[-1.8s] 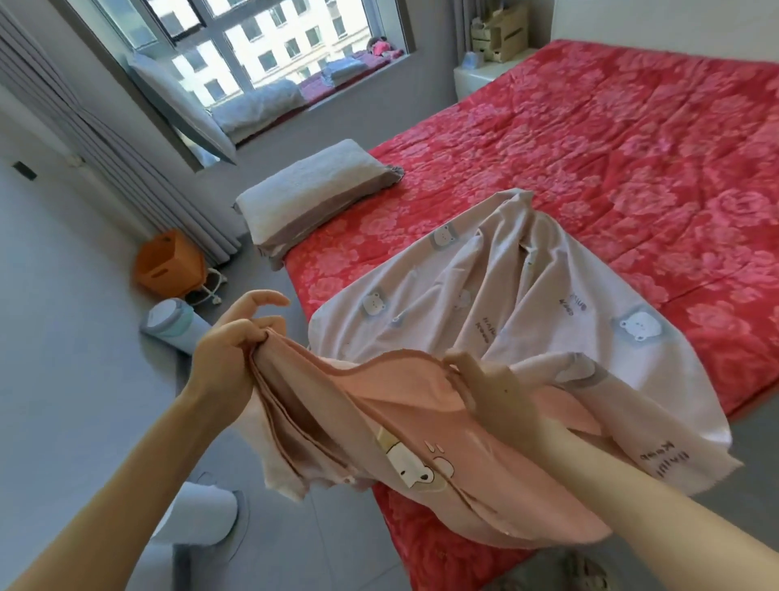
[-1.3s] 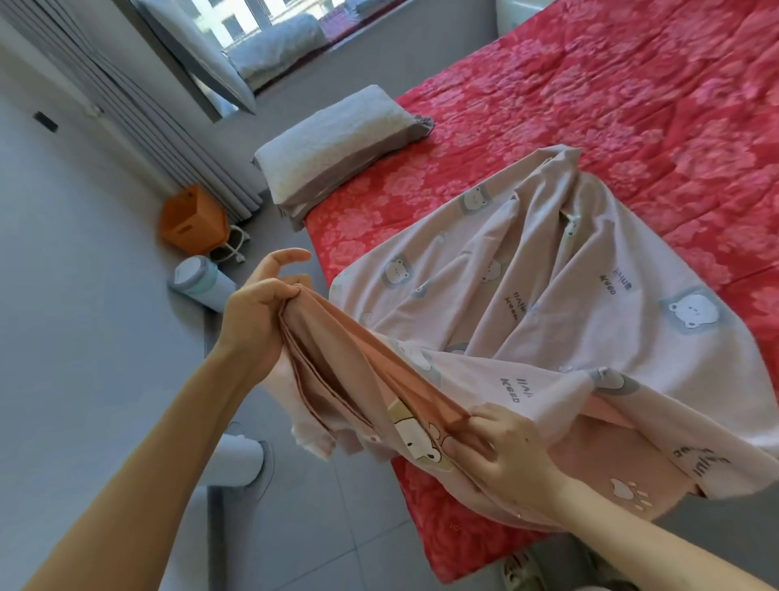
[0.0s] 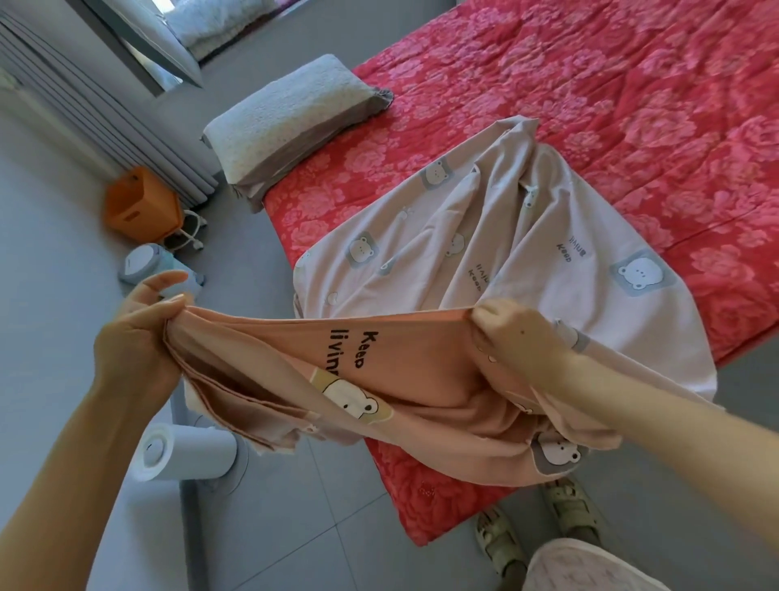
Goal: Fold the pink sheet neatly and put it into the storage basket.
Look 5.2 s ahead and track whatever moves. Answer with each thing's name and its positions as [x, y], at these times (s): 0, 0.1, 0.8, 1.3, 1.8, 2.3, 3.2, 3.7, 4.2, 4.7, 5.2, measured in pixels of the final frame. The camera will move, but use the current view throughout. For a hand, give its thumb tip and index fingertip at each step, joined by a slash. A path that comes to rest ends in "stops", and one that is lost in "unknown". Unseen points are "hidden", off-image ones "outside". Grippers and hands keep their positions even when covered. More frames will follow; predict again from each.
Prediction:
pink bear-print sheet: [456, 317] [454, 317] [460, 310] [459, 311] [455, 308] [452, 314] [451, 309] [449, 316] [433, 316] [447, 22] outside
left hand: [183, 301]/[190, 272] [189, 301]/[195, 275] [194, 272]/[196, 252] [191, 270]/[196, 254] [200, 251]/[206, 233] [207, 240]/[208, 221] [193, 228]/[191, 210] [238, 169]/[233, 147] [193, 106]/[183, 82] outside unknown
right hand: [483, 329]/[487, 330] [485, 300]/[490, 305] [441, 413]/[462, 408] [436, 394]/[445, 398] [449, 374]/[448, 376] [518, 375]/[493, 372] [475, 387]/[467, 384] [433, 412]/[437, 407] [485, 357]/[482, 359] outside outside

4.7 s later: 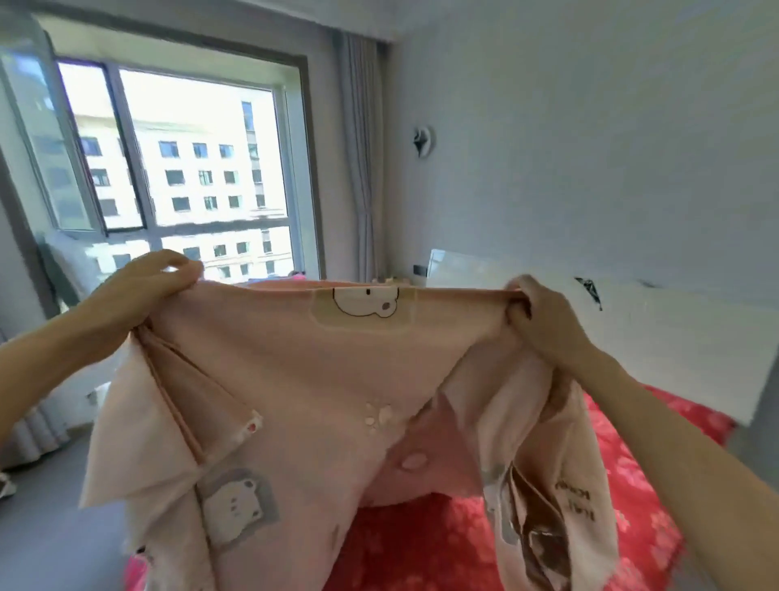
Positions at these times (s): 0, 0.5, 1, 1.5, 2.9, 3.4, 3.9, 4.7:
pink bear-print sheet: [347, 420] [377, 405] [363, 405] [438, 396] [356, 346] [360, 409] [365, 480] outside
left hand: [223, 269]/[211, 274] [412, 246]/[407, 243] [425, 177]/[405, 167] [375, 233]/[386, 226] [271, 217]/[258, 233] unknown
right hand: [513, 302]/[505, 295] [545, 351]/[548, 357] [532, 365]/[535, 373] [615, 303]/[631, 309] [455, 229]/[452, 238] unknown

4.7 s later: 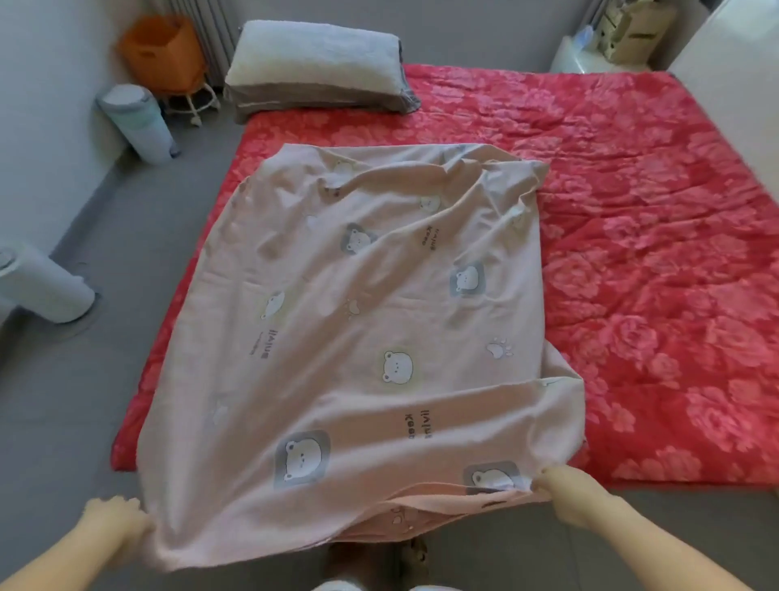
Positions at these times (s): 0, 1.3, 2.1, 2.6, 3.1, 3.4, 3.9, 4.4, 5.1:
pink bear-print sheet: [365, 341] [396, 344] [427, 350] [389, 319] [389, 319] [389, 319] [364, 312] [410, 294] [377, 310]
left hand: [140, 534]/[175, 511] [526, 309]/[523, 313] [559, 328]/[562, 333] [432, 298]/[435, 296] [99, 479]/[107, 468] [33, 544]/[42, 535] [134, 423]/[129, 417] [162, 421]/[164, 422] [119, 443]/[107, 455]
right hand: [565, 489]/[533, 479] [609, 448]/[618, 458] [648, 436]/[655, 431] [550, 346]/[542, 338] [302, 385]/[297, 374] [188, 427]/[180, 419] [168, 367]/[149, 363] [255, 356]/[240, 368] [153, 346]/[147, 351]

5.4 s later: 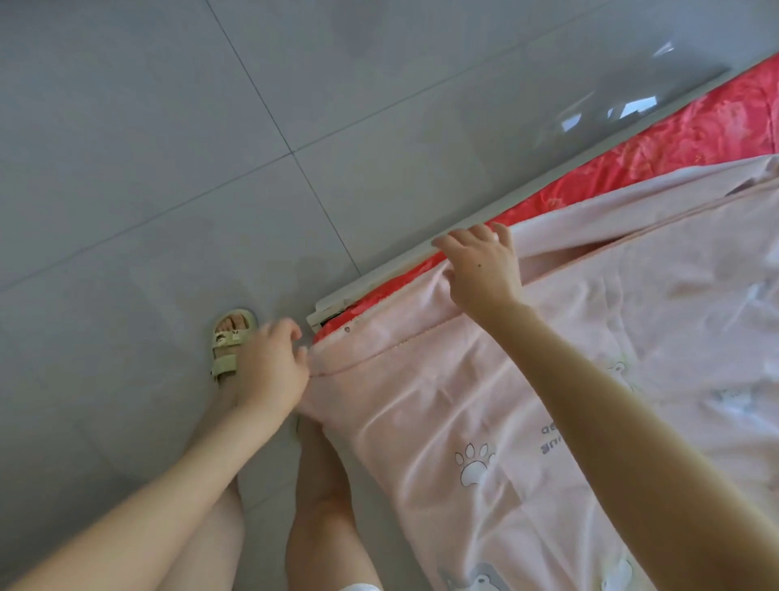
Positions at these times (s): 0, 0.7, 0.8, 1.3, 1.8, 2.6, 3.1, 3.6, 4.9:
pink bear-print sheet: [609, 414] [604, 411] [596, 410] [605, 405] [649, 445] [649, 445] [649, 431] [570, 505] [643, 349]
left hand: [301, 349]/[300, 344] [357, 363]/[339, 381] [338, 358]/[324, 378] [331, 317]/[330, 310] [465, 96]/[468, 106] outside outside outside outside
right hand: [454, 270]/[440, 249] [561, 274]/[552, 279] [548, 271]/[531, 276] [508, 238]/[489, 222] [654, 241]/[652, 238] outside outside outside outside

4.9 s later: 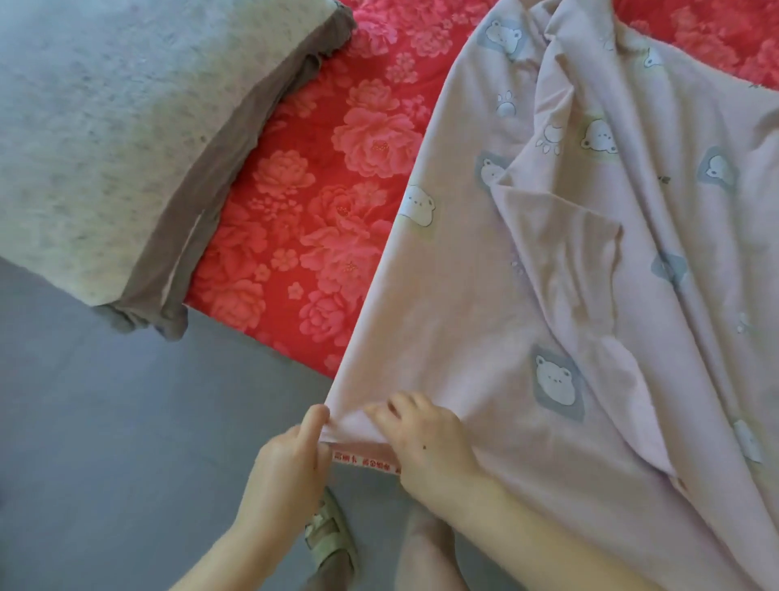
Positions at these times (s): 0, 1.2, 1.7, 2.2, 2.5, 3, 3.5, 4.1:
pink bear-print sheet: [596, 305] [631, 294] [583, 279] [591, 277] [564, 286] [531, 300] [513, 308] [500, 305]
left hand: [315, 446]/[327, 424] [370, 356]/[380, 350] [396, 305]/[400, 290] [359, 316]/[380, 354] [340, 416]/[328, 425] [345, 439]/[344, 460] [314, 452]/[315, 468] [322, 410]/[324, 414]
right hand: [414, 470]/[375, 425] [586, 351]/[600, 351] [582, 269]/[587, 265] [407, 409]/[387, 398] [376, 500]/[347, 460] [417, 282]/[407, 280] [389, 277]/[390, 281] [383, 272]/[383, 275]

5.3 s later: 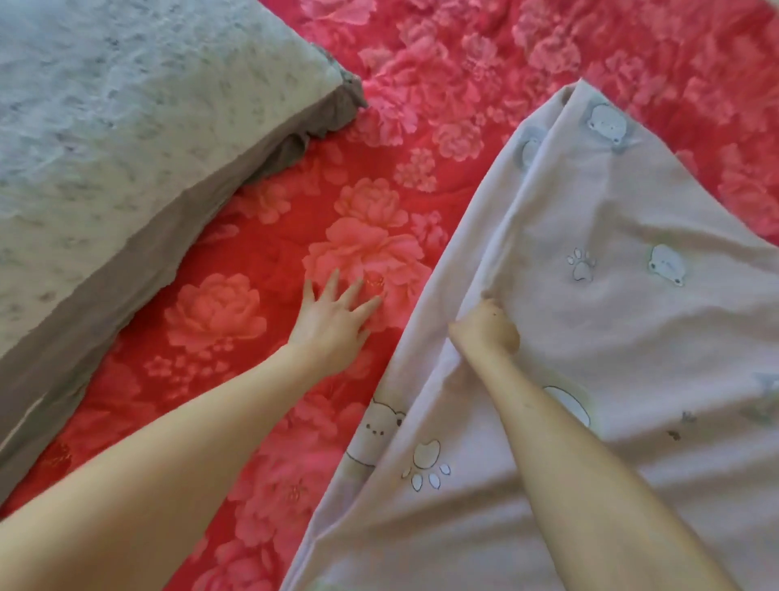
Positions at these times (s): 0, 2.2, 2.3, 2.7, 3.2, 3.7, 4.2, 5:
pink bear-print sheet: [590, 390] hidden [614, 151] [602, 164] [608, 184] [585, 216] [576, 329] [607, 569]
left hand: [369, 324]/[379, 291] [479, 123]/[471, 108] [478, 123]/[471, 108] [478, 123]/[472, 107] [478, 122]/[473, 103] [476, 122]/[473, 103] [353, 373]/[364, 379] [325, 503]/[314, 526]

